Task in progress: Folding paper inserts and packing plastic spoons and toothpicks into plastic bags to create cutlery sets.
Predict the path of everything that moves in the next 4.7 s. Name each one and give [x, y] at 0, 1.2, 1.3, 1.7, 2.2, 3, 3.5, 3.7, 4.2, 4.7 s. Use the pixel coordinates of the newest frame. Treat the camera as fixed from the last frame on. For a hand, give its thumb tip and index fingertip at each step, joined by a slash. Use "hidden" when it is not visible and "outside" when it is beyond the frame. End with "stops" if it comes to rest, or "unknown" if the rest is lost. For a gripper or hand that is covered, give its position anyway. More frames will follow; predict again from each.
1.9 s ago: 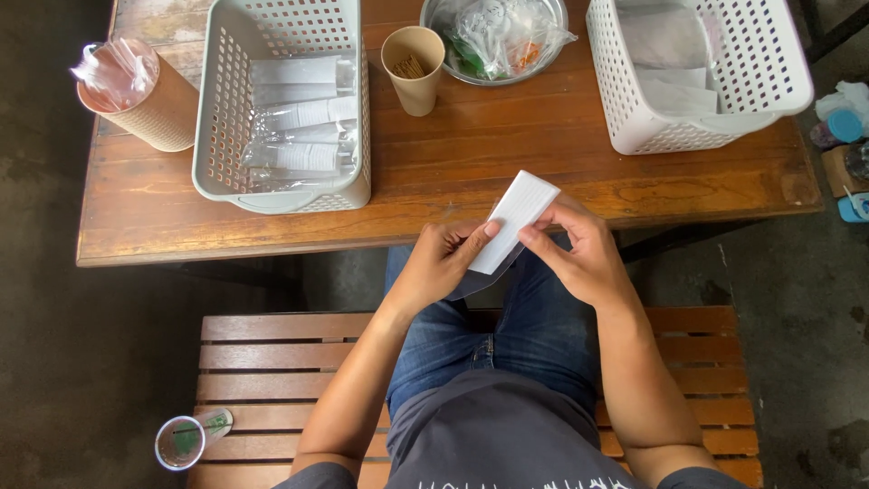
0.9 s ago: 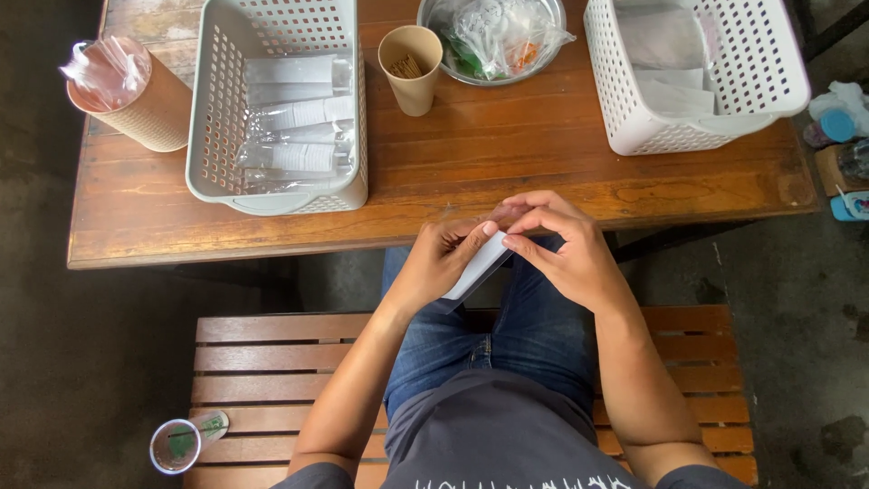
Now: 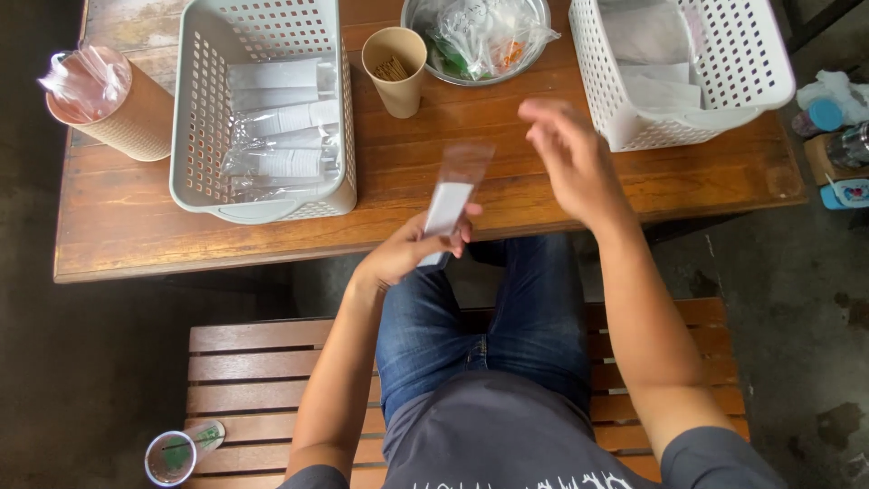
folded white paper napkin: [444, 221] [432, 207] [431, 207] [431, 214] [430, 216] [449, 258] [457, 270] [462, 272] [457, 283] [455, 283]
clear plastic sleeve: [451, 204] [440, 191] [438, 191] [443, 199] [440, 201] [464, 255] [474, 270] [483, 270] [464, 256] [458, 257]
white plastic spoon: hidden [496, 44] [497, 45] [508, 59] [533, 56] [605, 217] [570, 252] [539, 257] [473, 248] [459, 257]
left hand: [458, 240]/[475, 225] [433, 239]/[455, 213] [432, 237]/[454, 191] [438, 236]/[455, 198] [437, 233]/[450, 200] [453, 275]/[473, 222] [460, 290]/[483, 235] [458, 288]/[489, 235] [472, 285]/[514, 249] [466, 285]/[506, 248]
right hand: [535, 134]/[519, 117] [513, 56]/[520, 48] [519, 58]/[524, 40] [548, 52]/[548, 57] [586, 47]/[578, 53] [761, 206]/[749, 204] [703, 245]/[704, 232] [638, 248]/[632, 236] [494, 217]/[489, 210] [474, 226]/[463, 228]

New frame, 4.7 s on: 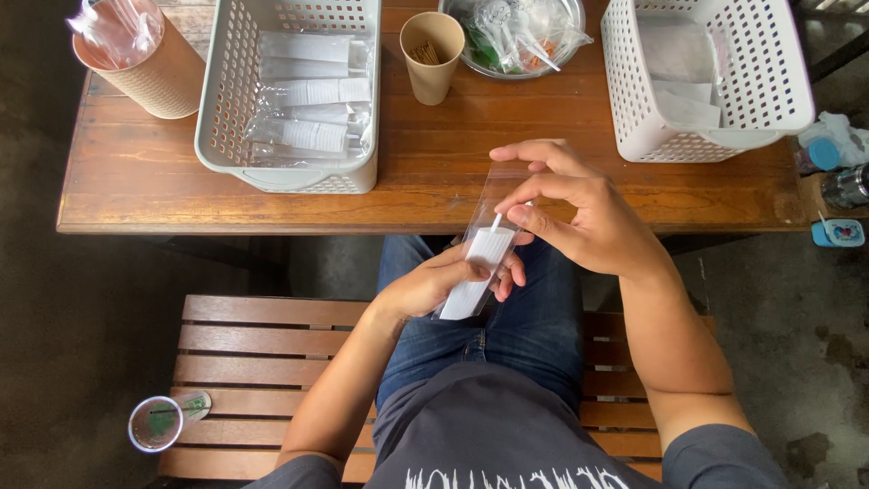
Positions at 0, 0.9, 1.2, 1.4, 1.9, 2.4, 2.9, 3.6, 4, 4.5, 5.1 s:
folded white paper napkin: [477, 272] [408, 258] [413, 254] [414, 256] [415, 257] [415, 258] [438, 264] [457, 238] [458, 242] [458, 241] [468, 242]
clear plastic sleeve: [486, 244] [418, 233] [424, 229] [425, 230] [426, 230] [425, 230] [447, 234] [467, 216] [470, 222] [468, 224] [481, 226]
white plastic spoon: [487, 244] [430, 240] [437, 237] [437, 238] [437, 235] [436, 234] [447, 235] [461, 226] [464, 230] [465, 229] [474, 223]
wooden toothpick: hidden hidden hidden hidden [445, 59] [447, 34] [495, 124] [562, 94] [521, 179] hidden hidden
left hand: [489, 274]/[530, 242] [434, 266]/[472, 230] [439, 264]/[478, 228] [439, 264]/[478, 228] [439, 265]/[477, 227] [437, 264]/[476, 226] [448, 268]/[484, 228] [458, 262]/[481, 219] [459, 264]/[478, 229] [460, 264]/[480, 230] [477, 236]/[497, 242]
right hand: [511, 213]/[497, 216] [411, 28]/[455, 74] [420, 35]/[470, 82] [427, 31]/[468, 73] [447, 47]/[455, 67] [461, 18]/[454, 24] [503, 121]/[499, 117] [548, 114]/[567, 67] [553, 160]/[543, 159] [522, 180]/[505, 173] [496, 211]/[491, 223]

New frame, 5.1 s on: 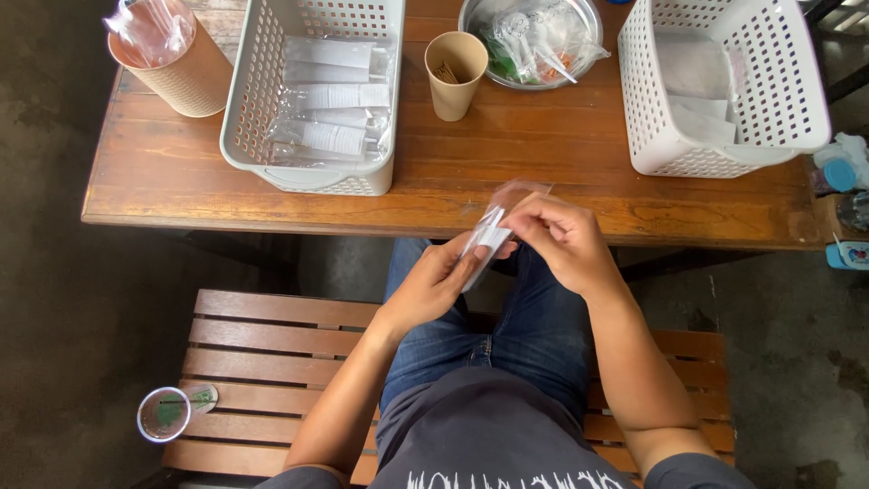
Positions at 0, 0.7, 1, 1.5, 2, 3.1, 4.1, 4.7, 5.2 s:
folded white paper napkin: [483, 247] [310, 87] [348, 110] [342, 111] stops
clear plastic sleeve: [496, 232] [348, 90] [356, 111] [349, 112] [341, 113] stops
folded white paper napkin: [703, 126] [703, 126] [703, 126] [703, 126] [703, 126] [703, 126] [703, 126] [752, 40] [559, 147]
left hand: [489, 244]/[509, 250] [316, 65]/[336, 63] [321, 95]/[339, 110] [316, 80]/[337, 78] [337, 143]/[331, 118] [499, 187]/[496, 179] [487, 163]/[485, 179] [486, 161]/[483, 178] [524, 154]/[510, 121]
right hand: [509, 220]/[502, 231] [559, 174]/[545, 179] [558, 174]/[544, 179] [559, 175]/[545, 182] [560, 176]/[546, 179] [558, 179]/[548, 177] [721, 131]/[707, 119] [793, 27]/[797, 23] [597, 148]/[589, 123]

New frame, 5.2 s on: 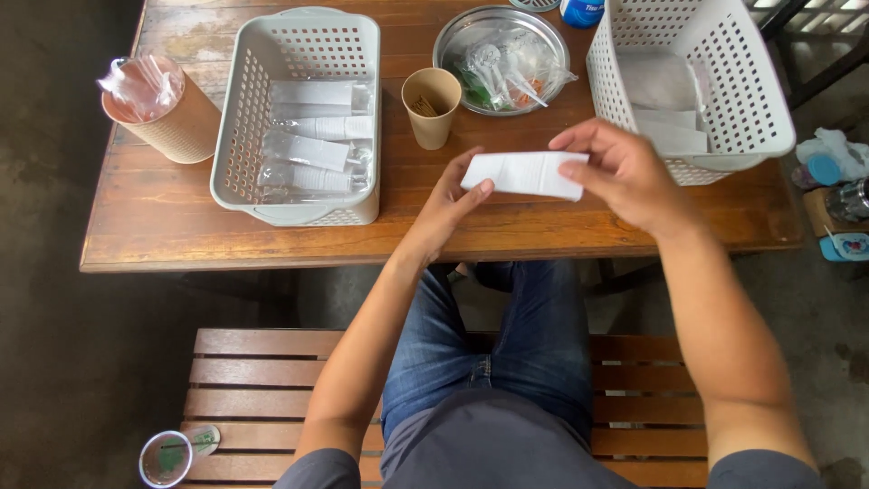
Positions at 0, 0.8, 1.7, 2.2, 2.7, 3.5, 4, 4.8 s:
folded white paper napkin: [525, 174] [501, 234] [477, 228] [477, 225] [477, 220] [475, 218] [476, 216] [478, 236]
left hand: [495, 182]/[482, 150] [494, 236]/[498, 169] [441, 259]/[458, 244] [450, 259]/[452, 246] [449, 238]/[439, 243] [444, 236]/[433, 246] [509, 277]/[503, 228] [454, 264]/[458, 241]
right hand: [562, 172]/[552, 149] [497, 231]/[491, 203] [513, 249]/[505, 235] [511, 251]/[504, 242] [509, 235]/[526, 245] [508, 228]/[523, 229] [519, 225]/[525, 201] [498, 264]/[497, 235]

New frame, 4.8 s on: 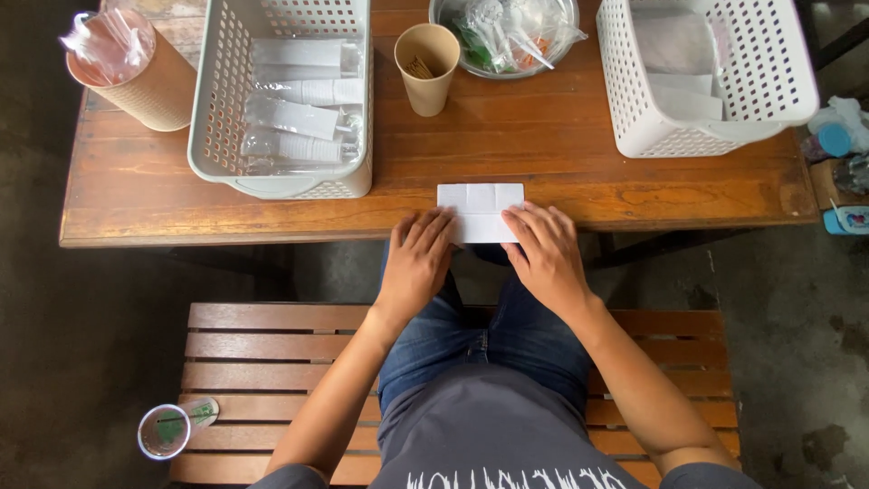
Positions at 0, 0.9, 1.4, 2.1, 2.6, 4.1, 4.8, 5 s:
left hand: [454, 243]/[459, 219] [449, 204]/[434, 212] [448, 204]/[433, 213] [498, 237]/[487, 189] [490, 241]/[459, 190] [460, 236]/[453, 182] [469, 228]/[454, 179] [468, 228]/[453, 180]
right hand: [500, 243]/[500, 213] [521, 206]/[532, 215] [521, 205]/[532, 205] [468, 251]/[464, 212] [498, 246]/[504, 188] [482, 229]/[488, 189] [678, 43]/[681, 21] [644, 77]/[658, 42]

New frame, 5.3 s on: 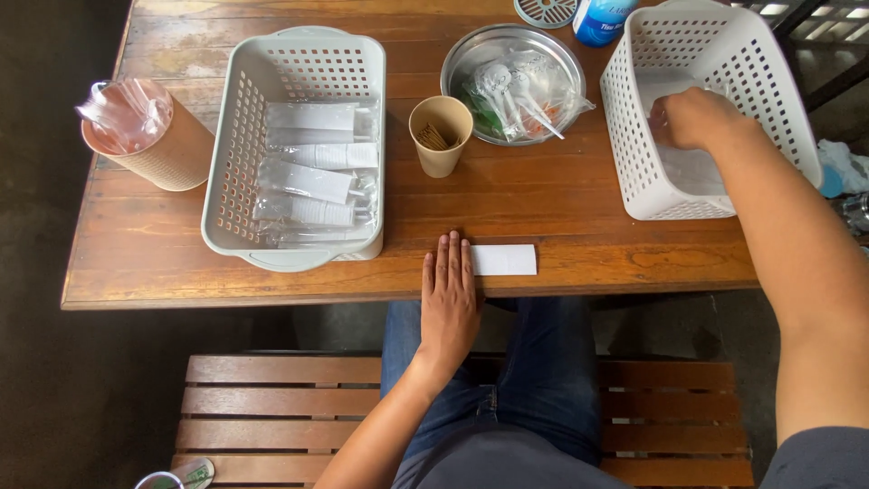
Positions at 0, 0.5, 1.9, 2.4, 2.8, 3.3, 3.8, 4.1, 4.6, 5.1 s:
folded white paper napkin: [493, 259] [493, 259] [493, 259] [493, 259] [490, 262] [527, 272] [515, 224] [579, 193] [523, 213] [506, 223]
clear plastic sleeve: hidden hidden [460, 348] [474, 303] [444, 283] [452, 268] [474, 278] [480, 282] [480, 293] [483, 294]
left hand: [475, 284]/[465, 240] [476, 286]/[465, 240] [457, 274]/[466, 259] [478, 259]/[480, 248] [434, 251]/[435, 261] [448, 266]/[443, 272] [488, 261]/[488, 264] [489, 261]/[492, 260] [493, 274]/[494, 271] [497, 269]/[491, 277]
right hand: [653, 140]/[655, 128] [657, 126]/[665, 135] [470, 338]/[463, 337] [483, 302]/[478, 305] [493, 297]/[497, 257] [538, 286]/[539, 278] [504, 249]/[516, 236] [557, 211]/[566, 204] [509, 240]/[509, 237] [505, 239]/[501, 236]

